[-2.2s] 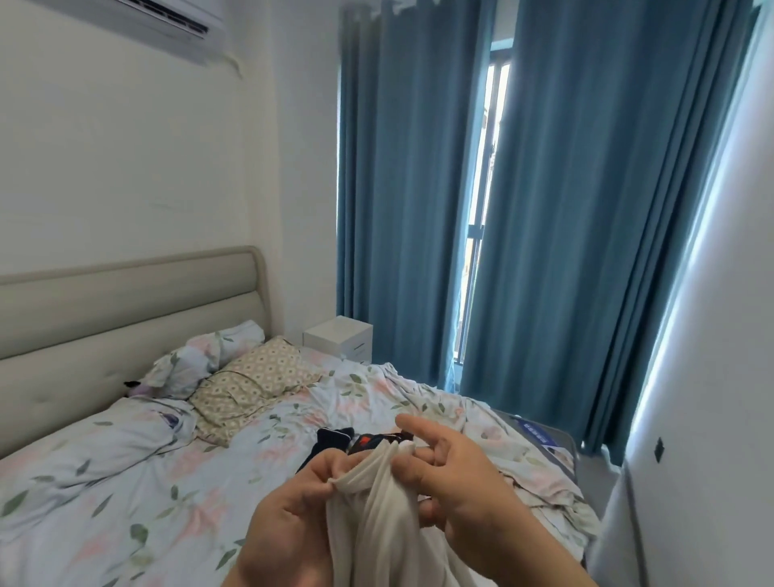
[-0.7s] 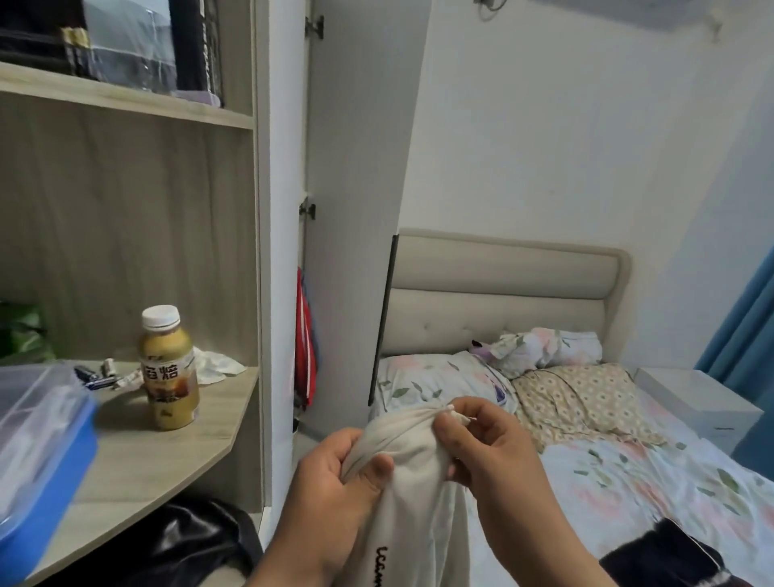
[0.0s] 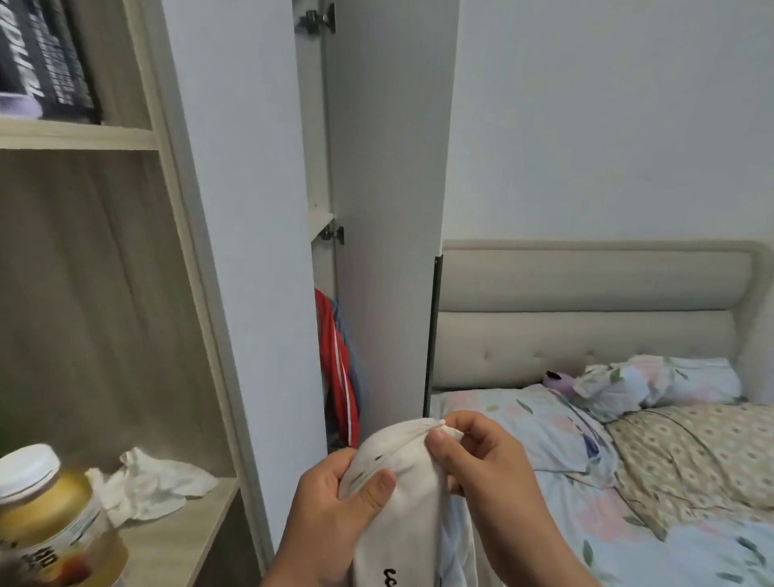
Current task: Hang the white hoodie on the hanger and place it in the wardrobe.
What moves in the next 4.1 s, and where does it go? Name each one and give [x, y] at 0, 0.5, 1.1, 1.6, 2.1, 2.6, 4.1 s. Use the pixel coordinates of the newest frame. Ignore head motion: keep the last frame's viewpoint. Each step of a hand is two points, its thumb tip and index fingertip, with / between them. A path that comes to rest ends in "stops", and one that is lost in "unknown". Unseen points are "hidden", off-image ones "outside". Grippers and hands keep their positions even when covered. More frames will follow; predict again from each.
white zip-up hoodie: [403, 508] [394, 390] [366, 341] [363, 315] [361, 319] [357, 346] [356, 342]
pink plastic hanger: hidden hidden hidden hidden [312, 280] [312, 280] [287, 293]
left hand: [404, 472]/[389, 479] [388, 350]/[380, 355] [347, 310]/[352, 312] [351, 292]/[352, 298] [343, 299]/[343, 304] [338, 331]/[343, 335] [341, 327]/[340, 342]
right hand: [426, 436]/[431, 447] [412, 355]/[412, 351] [373, 304]/[372, 305] [364, 287]/[363, 289] [350, 297]/[354, 298] [315, 302]/[316, 308] [295, 321]/[299, 323]

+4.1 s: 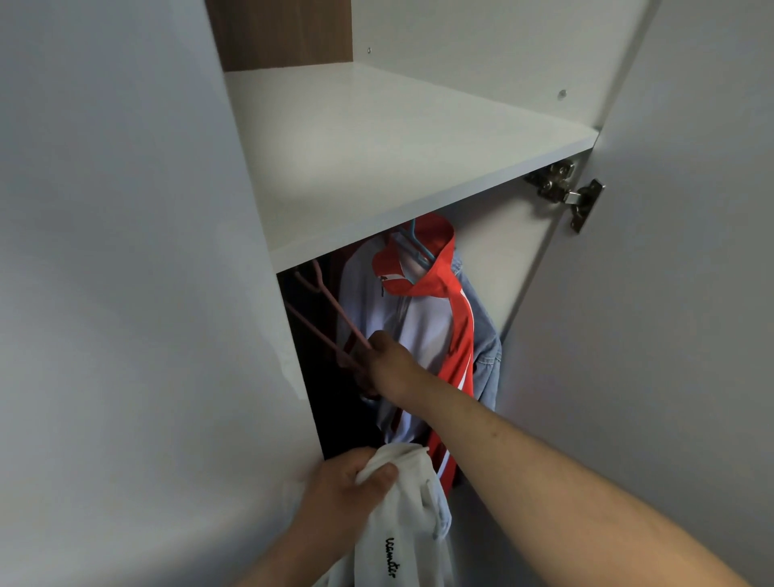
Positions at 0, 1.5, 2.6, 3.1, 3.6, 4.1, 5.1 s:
white zip-up hoodie: [399, 523] outside hidden hidden outside outside outside
pink plastic hanger: [327, 312] outside hidden hidden outside hidden hidden
left hand: [389, 466]/[387, 473] outside unknown
right hand: [364, 350]/[366, 359] outside unknown

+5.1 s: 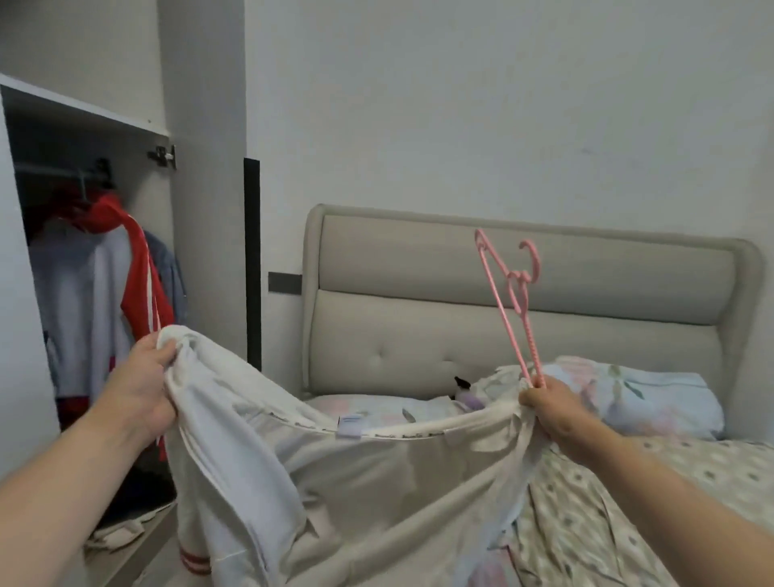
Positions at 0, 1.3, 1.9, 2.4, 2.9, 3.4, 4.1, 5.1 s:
white zip-up hoodie: [345, 490] outside outside outside outside outside outside [338, 491]
pink plastic hanger: [514, 309] [346, 509] [354, 514] [354, 514] [354, 514] [354, 514] [367, 508] [365, 417]
left hand: [176, 343]/[195, 330] [290, 499]/[299, 511] [298, 542]/[291, 534] [297, 571]/[283, 553] [282, 553]/[260, 536] [302, 555]/[298, 523] [320, 527]/[312, 531] [283, 484]/[280, 468]
right hand: [528, 403]/[525, 399] [401, 533]/[406, 563] [484, 568]/[492, 572] [471, 503]/[464, 505] [395, 579]/outside [400, 563]/[414, 544] [407, 553]/[412, 561] [408, 441]/[415, 427]

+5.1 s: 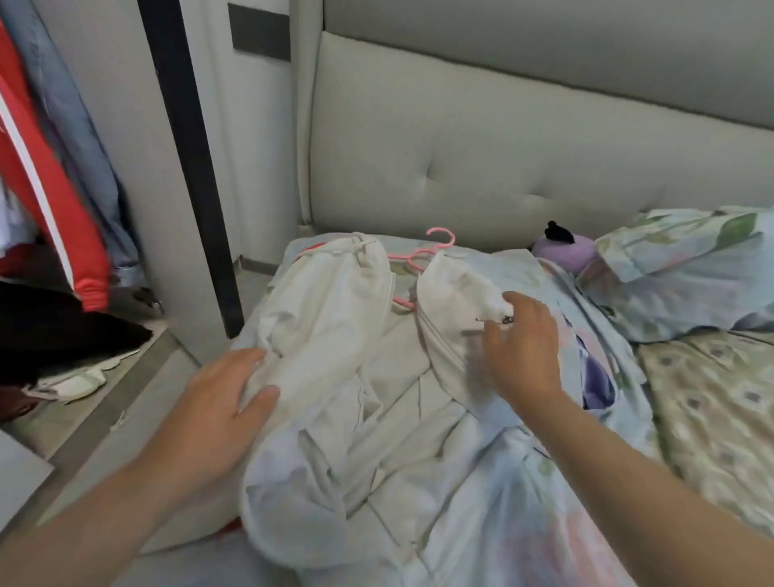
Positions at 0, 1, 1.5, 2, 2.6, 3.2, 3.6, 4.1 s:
white zip-up hoodie: [369, 399] [394, 481] [422, 550] outside outside outside outside hidden
right hand: [491, 326]/[503, 302] outside outside outside outside outside outside unknown

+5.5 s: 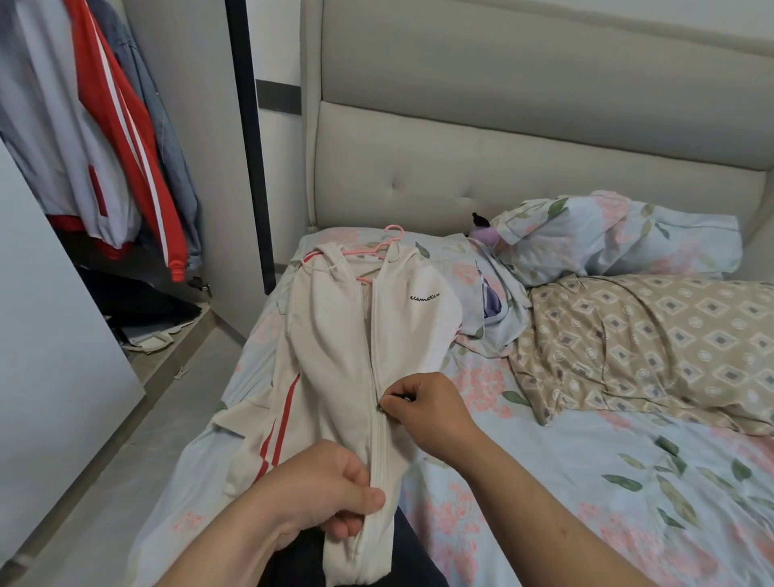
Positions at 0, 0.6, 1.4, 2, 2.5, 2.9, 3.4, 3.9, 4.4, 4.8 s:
white zip-up hoodie: [357, 387] [355, 379] [358, 350] [361, 351] [364, 343] [364, 340] [362, 343] [369, 343] [363, 348] [357, 339]
pink plastic hanger: [376, 253] [376, 253] [376, 253] [376, 253] [376, 253] [376, 253] [376, 253] [376, 253] [370, 276] [373, 272]
left hand: [382, 501]/[363, 508] [377, 417]/[371, 419] [367, 350]/[362, 362] [368, 398]/[361, 396] [371, 341]/[364, 341] [366, 370]/[360, 370] [365, 378]/[358, 381] [330, 333]/[329, 342] [307, 304]/[306, 308] [328, 280]/[320, 273]
right hand: [384, 400]/[382, 416] [378, 386]/[374, 397] [373, 344]/[374, 355] [374, 332]/[371, 337] [375, 325]/[371, 332] [376, 311]/[376, 319] [376, 276]/[372, 281] [381, 265]/[394, 268] [384, 289]/[390, 276] [396, 286]/[395, 280]

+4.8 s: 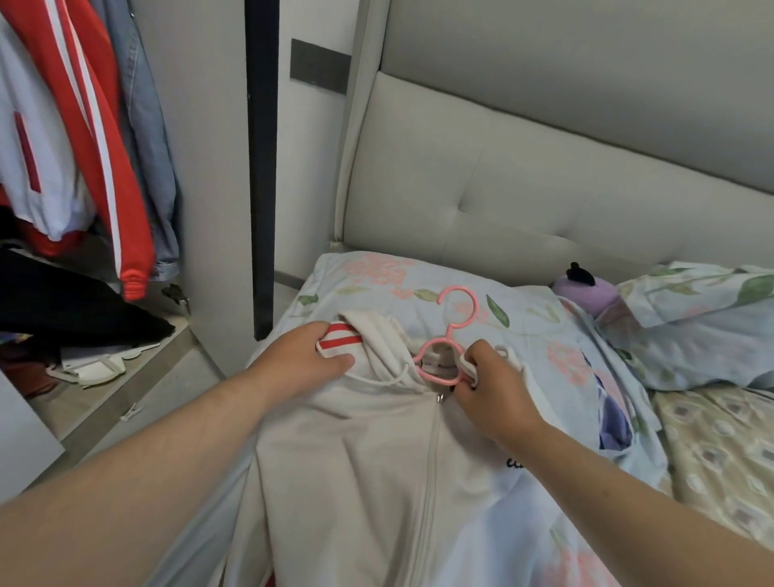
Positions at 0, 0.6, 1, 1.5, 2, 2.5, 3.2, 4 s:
white zip-up hoodie: [393, 478] [462, 553] hidden hidden hidden hidden hidden hidden
pink plastic hanger: [439, 363] [565, 287] hidden hidden hidden hidden hidden hidden
left hand: [356, 357]/[343, 341] [337, 295]/[297, 303] unknown
right hand: [466, 380]/[470, 375] [587, 302]/[636, 311] unknown

